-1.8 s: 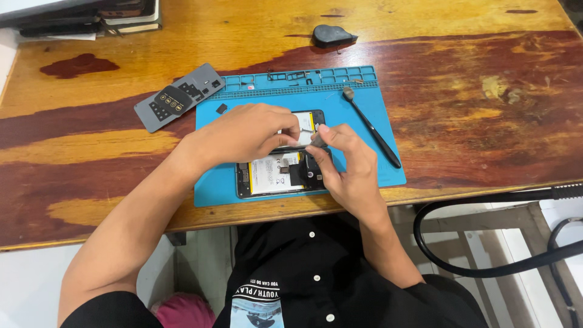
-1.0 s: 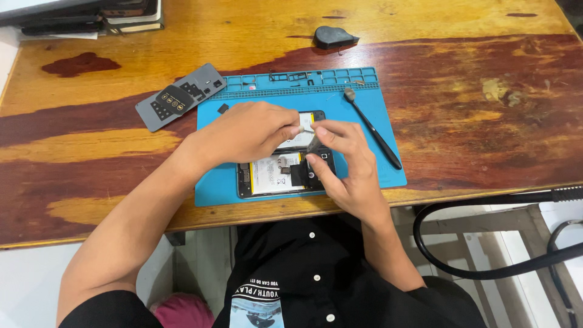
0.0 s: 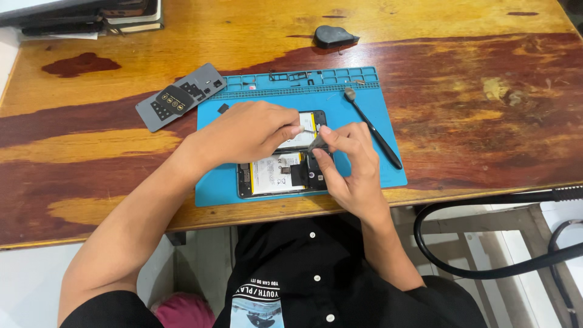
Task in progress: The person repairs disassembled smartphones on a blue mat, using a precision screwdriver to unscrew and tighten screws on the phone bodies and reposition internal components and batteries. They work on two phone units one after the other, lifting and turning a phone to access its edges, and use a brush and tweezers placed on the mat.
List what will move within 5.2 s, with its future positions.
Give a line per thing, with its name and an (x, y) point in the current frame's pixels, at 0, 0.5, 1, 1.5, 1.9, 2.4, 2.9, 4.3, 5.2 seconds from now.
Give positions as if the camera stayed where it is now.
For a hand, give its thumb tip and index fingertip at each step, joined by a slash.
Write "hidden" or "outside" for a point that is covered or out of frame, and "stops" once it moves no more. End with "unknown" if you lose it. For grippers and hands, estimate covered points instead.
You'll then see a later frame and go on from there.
grey precision screwdriver: (318, 143) (322, 143) (348, 145) (346, 140) (354, 143) (352, 143) (352, 143) (355, 137) (343, 136)
left hand: (299, 131)/(289, 132) (300, 130)/(291, 130) (310, 121)/(301, 137) (287, 143)/(287, 140) (291, 161)/(290, 155) (298, 159)/(297, 153) (308, 166)/(303, 159) (308, 115)/(304, 130) (308, 116)/(315, 121)
right hand: (315, 150)/(321, 126) (315, 150)/(328, 131) (347, 152)/(381, 153) (344, 145)/(371, 138) (351, 145)/(374, 130) (348, 145)/(371, 131) (347, 146)/(370, 132) (352, 141)/(389, 141) (337, 141)/(363, 123)

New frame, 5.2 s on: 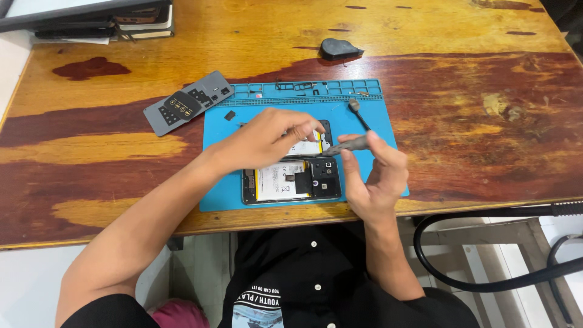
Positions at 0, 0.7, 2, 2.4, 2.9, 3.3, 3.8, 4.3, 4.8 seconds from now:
grey precision screwdriver: (348, 146) (330, 148) (322, 144) (324, 147) (325, 149) (325, 145) (361, 141) stops
small metal bracket: (290, 178) (290, 178) (290, 178) (291, 180) (295, 179) (299, 175) (315, 134) (324, 144) (328, 146)
left hand: (314, 125)/(321, 130) (305, 125)/(304, 125) (281, 194)/(289, 173) (286, 189)/(288, 176) (289, 186)/(292, 177) (293, 184)/(294, 173) (310, 135)/(317, 139) (316, 143)/(325, 147) (322, 153)/(324, 152)
right hand: (341, 151)/(369, 134) (326, 152)/(340, 130) (320, 153)/(328, 129) (317, 153)/(330, 132) (317, 154)/(329, 137) (320, 152)/(333, 134) (331, 151)/(342, 134) (326, 152)/(332, 141) (328, 153)/(333, 143)

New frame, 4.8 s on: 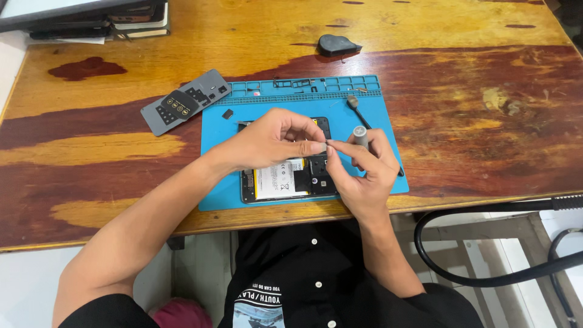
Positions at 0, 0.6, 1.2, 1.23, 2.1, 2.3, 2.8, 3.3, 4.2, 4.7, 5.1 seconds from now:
grey precision screwdriver: (360, 140) (358, 139) (368, 136) (367, 136) (369, 139) (355, 146) (337, 150) (356, 150) (361, 151) (356, 154) (339, 159)
small metal bracket: (326, 143) (326, 144) (289, 177) stops
left hand: (320, 151)/(323, 149) (321, 154)/(322, 150) (289, 177)/(289, 171) (288, 176)/(288, 170) (307, 173)/(308, 164) (306, 167)/(308, 162) (301, 166)/(303, 158) (314, 176)/(314, 166) (313, 173)/(310, 166) (321, 176)/(313, 169) (309, 147)/(296, 148)
right hand: (327, 150)/(332, 140) (325, 152)/(331, 141) (331, 150)/(338, 143) (331, 150)/(338, 143) (360, 139)/(356, 123) (345, 150)/(383, 122) (324, 156)/(346, 129) (342, 151)/(378, 131) (344, 151)/(382, 134) (337, 155)/(378, 137) (326, 165)/(355, 144)

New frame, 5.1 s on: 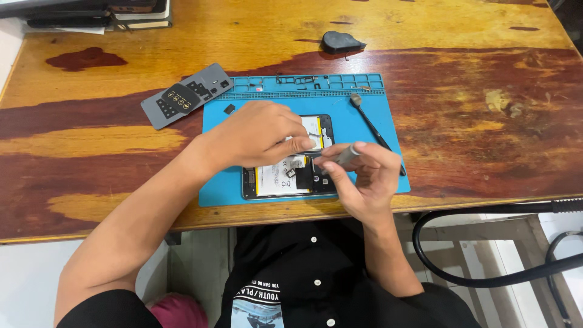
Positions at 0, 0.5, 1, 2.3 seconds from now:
grey precision screwdriver: (343, 158) (334, 157) (328, 162) (327, 161)
left hand: (312, 145)/(298, 145) (309, 147)/(299, 147) (297, 154)/(291, 148) (286, 180)/(289, 171)
right hand: (328, 163)/(359, 143) (321, 165)/(346, 144) (326, 168)/(341, 147) (315, 167)/(337, 143)

